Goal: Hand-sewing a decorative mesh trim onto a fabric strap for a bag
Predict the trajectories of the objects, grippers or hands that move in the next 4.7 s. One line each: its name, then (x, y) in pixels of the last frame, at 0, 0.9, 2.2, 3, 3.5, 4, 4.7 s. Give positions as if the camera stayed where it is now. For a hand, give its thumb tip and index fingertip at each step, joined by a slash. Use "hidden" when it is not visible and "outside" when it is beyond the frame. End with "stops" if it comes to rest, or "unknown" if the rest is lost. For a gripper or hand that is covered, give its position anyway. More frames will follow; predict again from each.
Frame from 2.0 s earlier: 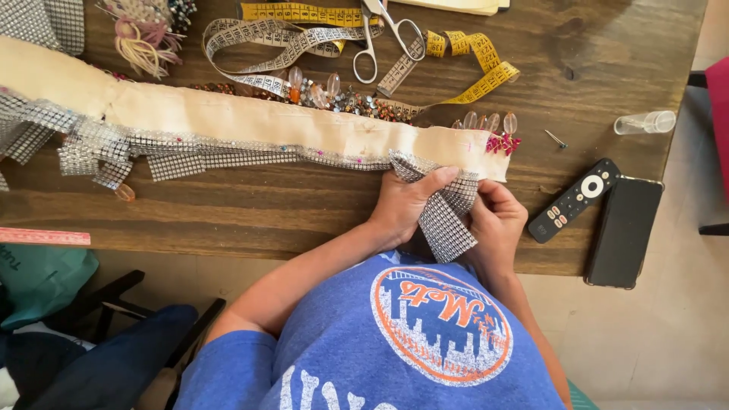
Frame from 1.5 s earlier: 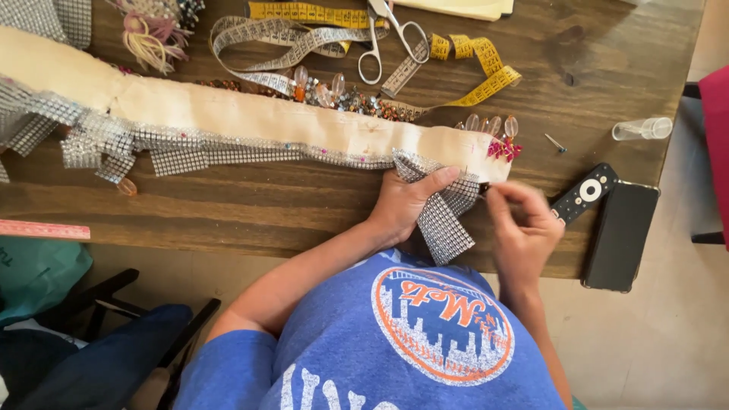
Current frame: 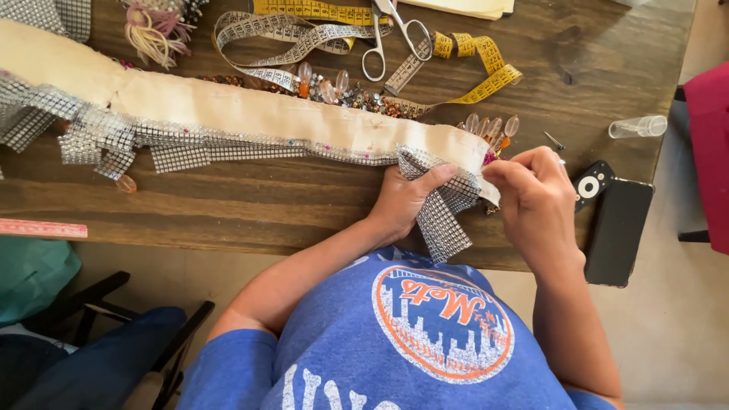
silver rhinestone mesh trim: (442, 207) (439, 209) (434, 211) (436, 219) stops
sewing needle with thread: (480, 172) (479, 170) hidden (461, 174) (461, 171) hidden hidden
left hand: (461, 166)/(454, 156) (463, 177)/(454, 160) (462, 171)/(452, 158) (462, 178)/(454, 169) (458, 180)/(451, 168) (465, 176)/(458, 167) (463, 189)/(458, 177)
right hand: (495, 168)/(489, 174) (497, 164)/(489, 171) (464, 179)/(466, 179) (464, 204)/(459, 197) (446, 189)/(455, 186) (453, 181)/(456, 185) (453, 211)/(455, 208)

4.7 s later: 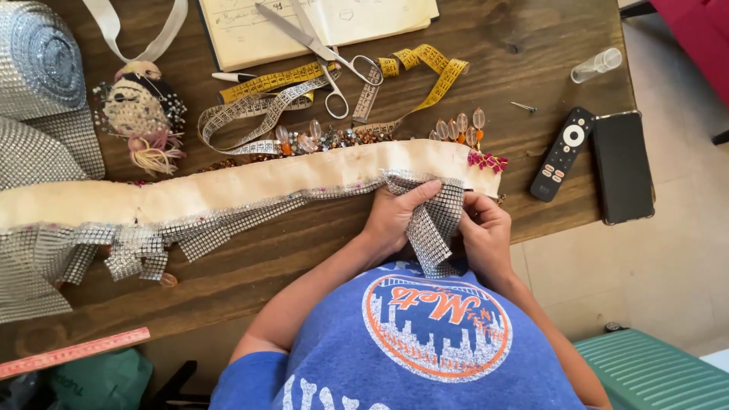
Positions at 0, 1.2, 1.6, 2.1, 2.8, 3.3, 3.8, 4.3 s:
left hand: (448, 183)/(441, 173) (440, 178)/(435, 173) (441, 178)/(436, 175) (433, 170)/(431, 173) stops
right hand: (450, 205)/(450, 201) (544, 201)/(540, 203) (562, 196)/(556, 200) (456, 206)/(457, 203) (444, 200)/(443, 190) (451, 207)/(448, 200) (451, 208)/(447, 201) (448, 198)/(446, 192)

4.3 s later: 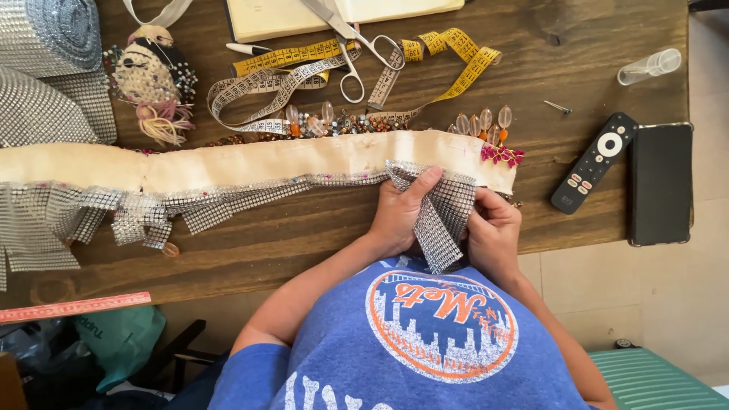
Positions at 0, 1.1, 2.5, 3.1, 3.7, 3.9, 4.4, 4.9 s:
sewing needle with thread: hidden hidden hidden hidden hidden hidden (455, 178) (487, 182)
left hand: (444, 169)/(442, 171) (446, 172)/(443, 169) (454, 179)/(448, 165) (454, 180)/(450, 166) (451, 179)/(447, 161) (455, 181)/(449, 164) (451, 176)/(448, 166) (449, 178)/(444, 168)
right hand: (457, 199)/(457, 193) (453, 196)/(455, 194) (455, 196)/(458, 195) (457, 191)/(457, 194) (456, 188)/(460, 190) (456, 190)/(462, 188) (452, 180)/(463, 166) (508, 170)/(513, 183)

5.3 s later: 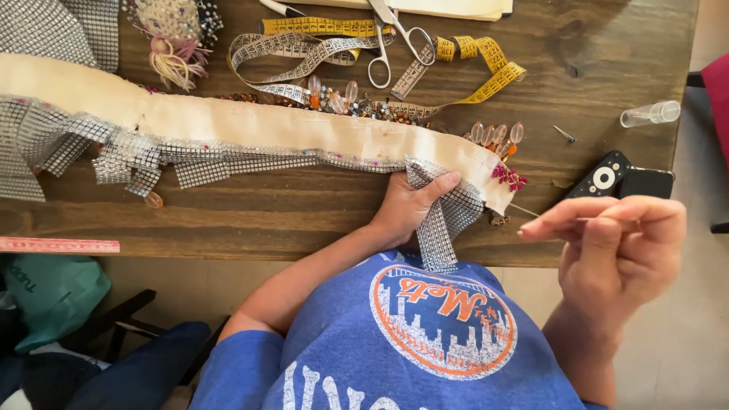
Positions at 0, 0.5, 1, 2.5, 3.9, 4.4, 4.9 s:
sewing needle with thread: (585, 220) (540, 216) (475, 176) (462, 180) hidden hidden hidden
right hand: (600, 208)/(614, 215) (554, 212)/(557, 214) (490, 172)/(484, 176) (483, 187)/(476, 185) (448, 200)/(458, 182) (452, 188)/(461, 181) (451, 191)/(455, 183)

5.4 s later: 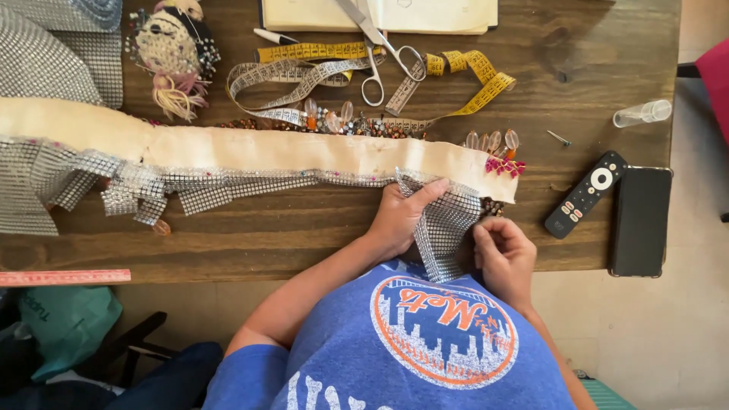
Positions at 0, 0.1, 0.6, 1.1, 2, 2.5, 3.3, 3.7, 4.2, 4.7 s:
sewing needle with thread: hidden hidden (508, 200) (507, 209) (522, 217) hidden hidden hidden hidden hidden
left hand: (453, 182)/(448, 184) (454, 182)/(449, 185) (451, 182)/(451, 186) (450, 183)/(448, 185) (425, 176)/(431, 188) (446, 180)/(435, 185) (441, 182)/(434, 180) (442, 183)/(433, 184) (445, 183)/(434, 180) (446, 185)/(436, 179)
right hand: (476, 229)/(477, 231) (494, 225)/(492, 227) (533, 196)/(524, 195) (533, 212)/(528, 209) (543, 221)/(547, 221) (481, 223)/(481, 216) (458, 235)/(453, 232) (447, 219)/(446, 210) (450, 214)/(450, 206) (453, 211)/(449, 208)

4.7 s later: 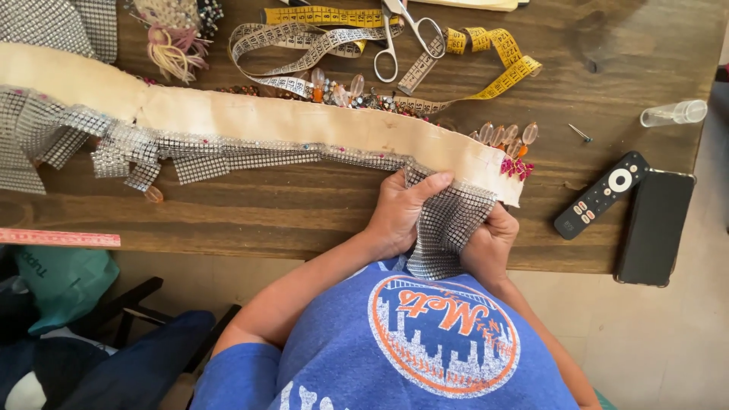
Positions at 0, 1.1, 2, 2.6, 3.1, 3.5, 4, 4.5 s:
sewing needle with thread: hidden hidden (474, 196) (476, 246) (476, 202) (476, 193) (478, 191) hidden
right hand: (459, 205)/(455, 202) (462, 195)/(467, 191) (478, 190)/(473, 195) (485, 243)/(487, 247) (485, 198)/(485, 202) (487, 195)/(481, 196) (492, 193)/(483, 194) (482, 192)/(477, 195)

